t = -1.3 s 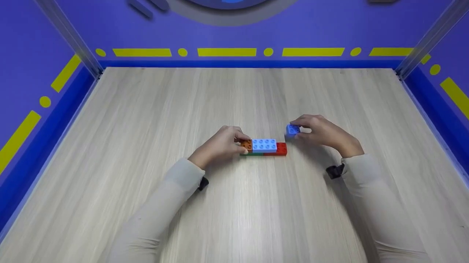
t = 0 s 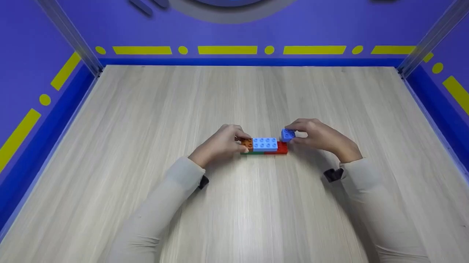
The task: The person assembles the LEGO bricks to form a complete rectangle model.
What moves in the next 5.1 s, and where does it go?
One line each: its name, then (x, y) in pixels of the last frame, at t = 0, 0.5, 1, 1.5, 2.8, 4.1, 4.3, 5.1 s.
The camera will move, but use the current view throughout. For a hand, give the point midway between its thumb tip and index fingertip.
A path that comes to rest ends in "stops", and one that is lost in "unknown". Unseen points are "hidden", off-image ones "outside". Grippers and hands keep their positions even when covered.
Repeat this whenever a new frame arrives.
small blue square LEGO brick: (288, 135) (285, 138) (283, 140) (283, 142) stops
right hand: (291, 139) (289, 142) (286, 144) (285, 145) (285, 147) stops

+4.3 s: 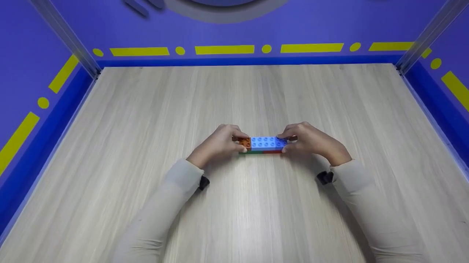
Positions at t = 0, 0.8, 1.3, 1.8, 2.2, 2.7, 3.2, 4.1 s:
small blue square LEGO brick: (281, 143) (280, 143) (281, 139) (280, 133) (281, 128) (280, 123) (279, 120) (278, 119)
multicolored LEGO brick assembly: (262, 145) (263, 145) (262, 142) (263, 137) (263, 132) (263, 127) stops
left hand: (251, 147) (251, 147) (250, 142) (250, 135) (249, 129) (248, 122) stops
right hand: (282, 148) (282, 147) (283, 143) (283, 136) (283, 129) (282, 123) (281, 120) (280, 119)

